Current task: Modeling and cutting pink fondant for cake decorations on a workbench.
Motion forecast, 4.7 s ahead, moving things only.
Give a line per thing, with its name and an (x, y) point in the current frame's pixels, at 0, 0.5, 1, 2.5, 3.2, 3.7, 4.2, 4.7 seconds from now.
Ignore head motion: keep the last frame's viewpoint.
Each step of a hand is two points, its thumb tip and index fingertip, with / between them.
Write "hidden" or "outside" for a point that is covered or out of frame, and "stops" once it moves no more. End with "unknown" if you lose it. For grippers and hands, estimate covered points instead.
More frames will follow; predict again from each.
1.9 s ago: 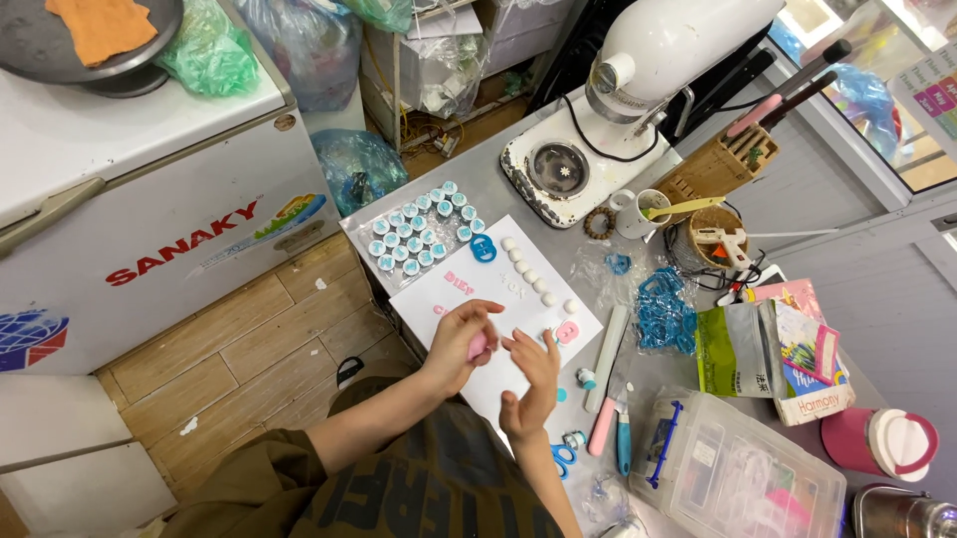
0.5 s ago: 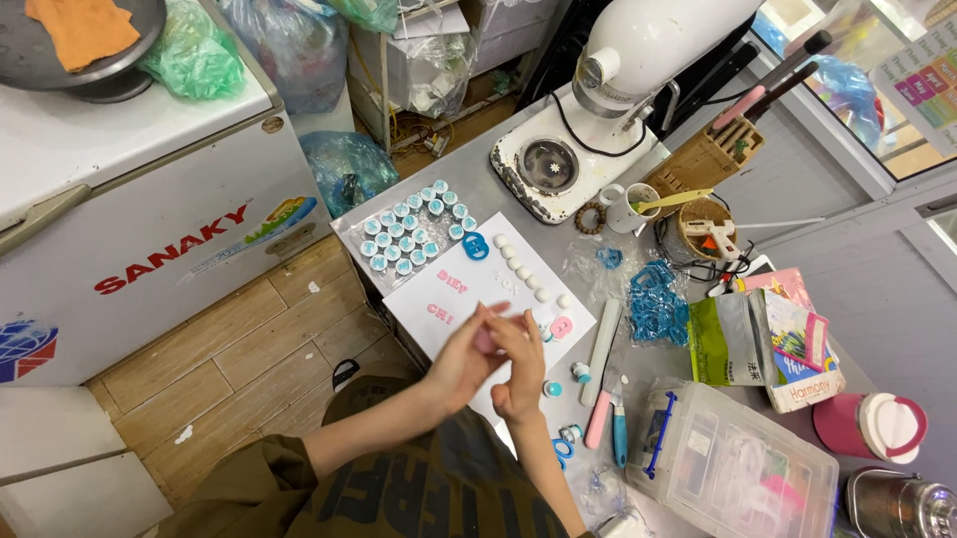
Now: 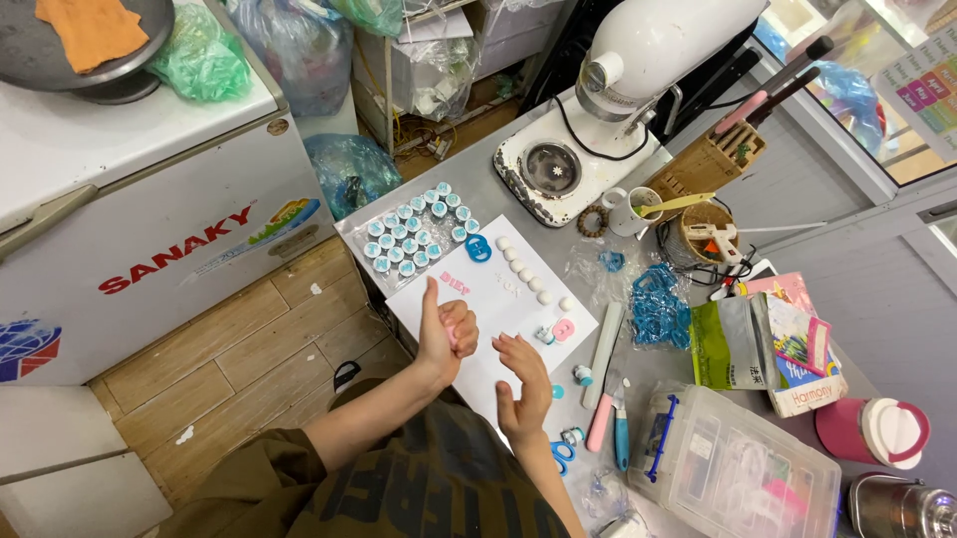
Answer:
pink fondant piece: (452, 333) (548, 347) (551, 353) (480, 341) (494, 354) (489, 348) (484, 342) (466, 336)
left hand: (427, 280)/(443, 326) (469, 337)/(530, 329) (494, 329)/(521, 331) (456, 305)/(494, 309) (468, 313)/(512, 327) (487, 331)/(532, 339) (485, 304)/(503, 303) (453, 287)/(465, 327)
right hand: (498, 380)/(501, 354) (538, 323)/(545, 320) (563, 355)/(547, 349) (469, 401)/(480, 338) (486, 354)/(501, 336) (602, 342)/(566, 351) (478, 382)/(493, 327) (477, 374)/(477, 351)

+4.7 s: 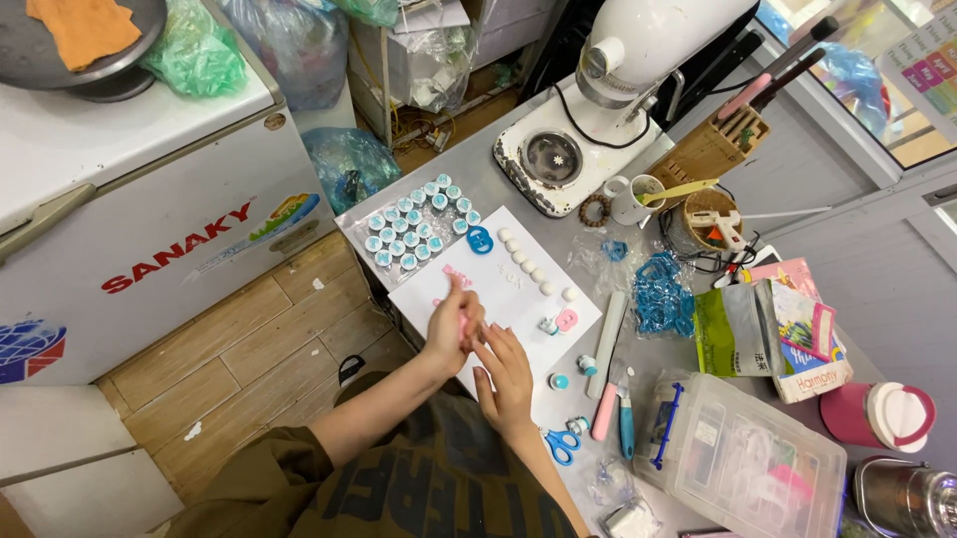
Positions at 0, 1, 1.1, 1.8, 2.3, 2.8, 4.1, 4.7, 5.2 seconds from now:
pink fondant piece: (465, 327) (515, 351) (472, 333) (522, 333) (559, 333) (462, 323) hidden (512, 317) (504, 317)
white rolling pin: (607, 344) (607, 344) (607, 344) (607, 344) (607, 344) (607, 344) (607, 344) (607, 344) (618, 328)
left hand: (451, 278)/(465, 318) (488, 309)/(526, 323) (471, 290)/(508, 297) (454, 307)/(506, 292) (491, 316)/(523, 318) (431, 274)/(450, 315) (558, 302)/(564, 265) (507, 330)/(529, 292) (512, 345)/(530, 303)
right hand: (476, 365)/(476, 341) (500, 357)/(513, 332) (450, 388)/(483, 314) (501, 330)/(510, 299) (567, 336)/(550, 326) (519, 349)/(530, 304) (517, 336)/(525, 327) (616, 353)/(641, 340) (604, 343)/(625, 336)

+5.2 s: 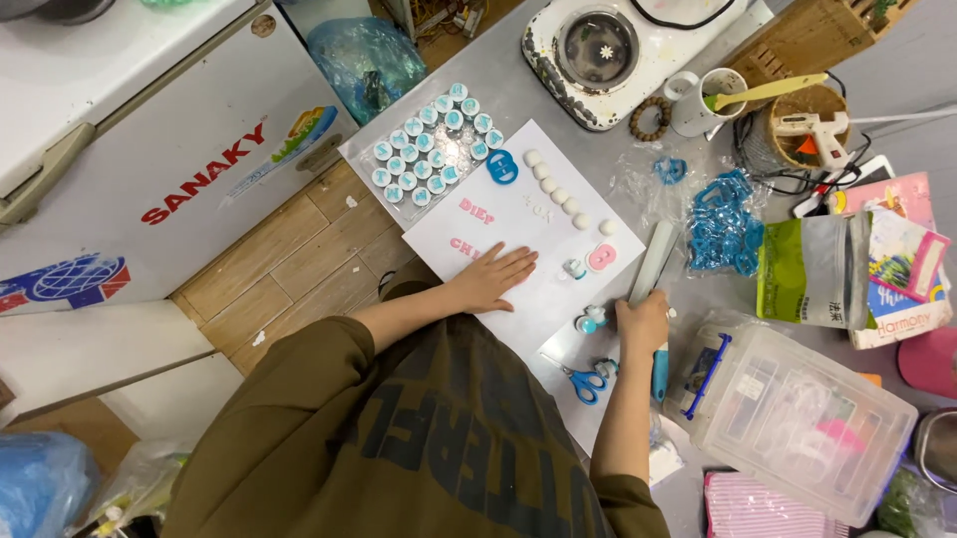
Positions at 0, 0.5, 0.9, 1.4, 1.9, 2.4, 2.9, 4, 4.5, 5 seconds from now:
white rolling pin: (646, 279) (664, 306) (639, 366) (552, 326) (529, 292) (529, 302) (528, 292) (546, 290) (553, 273) (542, 278)
small blue and white letter stamp: (574, 269) (605, 283) (629, 294) (614, 288) stops
small blue and white letter stamp: (585, 324) (585, 324) (602, 335) (626, 321) stops
left hand: (513, 311)/(532, 266) (578, 313)/(590, 303) (590, 346)/(630, 317) (498, 292)/(508, 261) (539, 257)/(550, 222) (543, 265)/(563, 229) (554, 241)/(564, 215) (526, 240)/(537, 227) (556, 256)/(588, 214) (544, 247)/(566, 215)
right hand: (624, 301)/(650, 293) (637, 325)/(651, 328) (608, 374)/(615, 382) (548, 334)/(561, 329) (528, 306)/(546, 282) (542, 301)/(570, 277) (531, 315)/(549, 297) (561, 313)/(572, 298) (567, 258)/(602, 240) (557, 280)/(583, 259)

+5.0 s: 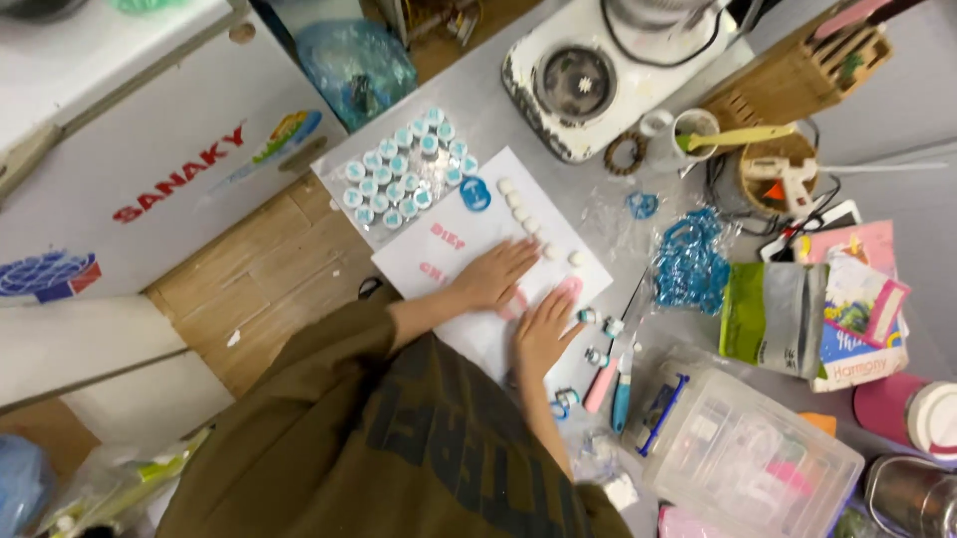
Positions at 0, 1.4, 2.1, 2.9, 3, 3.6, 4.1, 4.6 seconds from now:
white rolling pin: (517, 306) (509, 351) (523, 304) (507, 315) (494, 324) (496, 325) (528, 307) (509, 338)
left hand: (517, 280)/(541, 249) (514, 314)/(512, 309) (525, 280)/(544, 244) (505, 289)/(521, 255) (493, 299)/(507, 265) (490, 303)/(504, 271) (529, 277)/(544, 240) (531, 322)/(541, 302)
right hand: (530, 312)/(558, 292) (517, 379)/(525, 353) (543, 290)/(558, 272) (525, 315)/(555, 295) (513, 324)/(541, 301) (510, 329)/(543, 307) (554, 285)/(592, 267) (515, 354)/(528, 340)

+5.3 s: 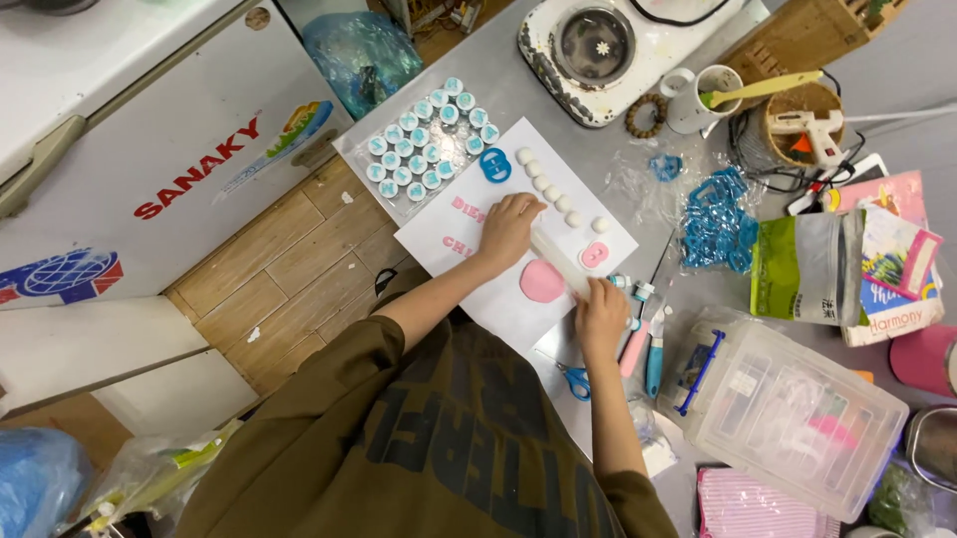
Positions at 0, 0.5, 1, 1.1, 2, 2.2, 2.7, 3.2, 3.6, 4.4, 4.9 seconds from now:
pink fondant piece: (541, 279) (541, 279) (541, 279) (541, 279) (541, 279) (541, 279) (541, 279) (541, 279) (535, 283) (532, 260) (518, 271)
white rolling pin: (559, 262) (560, 264) (543, 296) (546, 289) (544, 296) (535, 303) (541, 288) (525, 307) (534, 317) (580, 317) (557, 295)
left hand: (528, 222)/(543, 209) (555, 241)/(575, 201) (530, 283)/(544, 249) (537, 272)/(550, 238) (540, 276)/(549, 242) (525, 292)/(538, 259) (533, 280)/(542, 245) (520, 287)/(528, 255) (535, 275)/(542, 266) (525, 263)/(536, 237) (518, 262)/(506, 266)
right hand: (579, 296)/(591, 278) (580, 253)/(604, 227) (550, 310)/(581, 284) (557, 299)/(588, 273) (555, 294)/(578, 268) (539, 316)/(562, 284) (549, 294)/(570, 266) (529, 320)/(542, 299) (546, 346)/(559, 331) (577, 337)/(595, 325) (565, 320)/(579, 303)

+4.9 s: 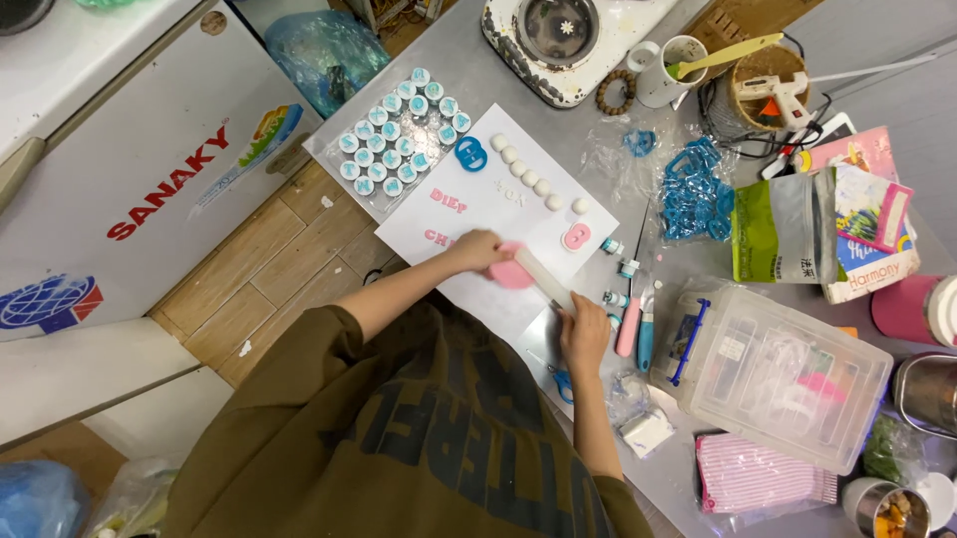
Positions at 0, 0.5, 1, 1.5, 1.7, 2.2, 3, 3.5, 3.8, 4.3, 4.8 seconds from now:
pink fondant piece: (511, 266) (510, 262) (510, 262) (510, 262) (510, 262) (510, 262) (510, 262) (523, 277) (530, 282) (548, 297) (551, 283)
white rolling pin: (552, 287) (528, 271) (540, 262) (532, 282) (545, 266) (532, 261) (500, 284) (604, 296) (607, 293) (612, 279) (612, 279)
left hand: (510, 257)/(499, 262) (549, 249)/(567, 206) (551, 233)/(569, 197) (532, 262)/(556, 235) (555, 238)/(582, 206) (540, 237)/(567, 206) (473, 287)/(484, 266) (510, 278)/(495, 248) (531, 275)/(524, 260) (553, 302)/(564, 276) (546, 273)/(557, 255)
right hand: (562, 311)/(574, 294) (541, 267)/(553, 248) (556, 254)/(585, 235) (547, 282)/(575, 265) (570, 254)/(601, 239) (556, 244)/(587, 228) (511, 301)/(526, 286) (586, 316)/(610, 307) (587, 314)/(616, 303) (576, 295)/(575, 284) (564, 291)/(573, 283)

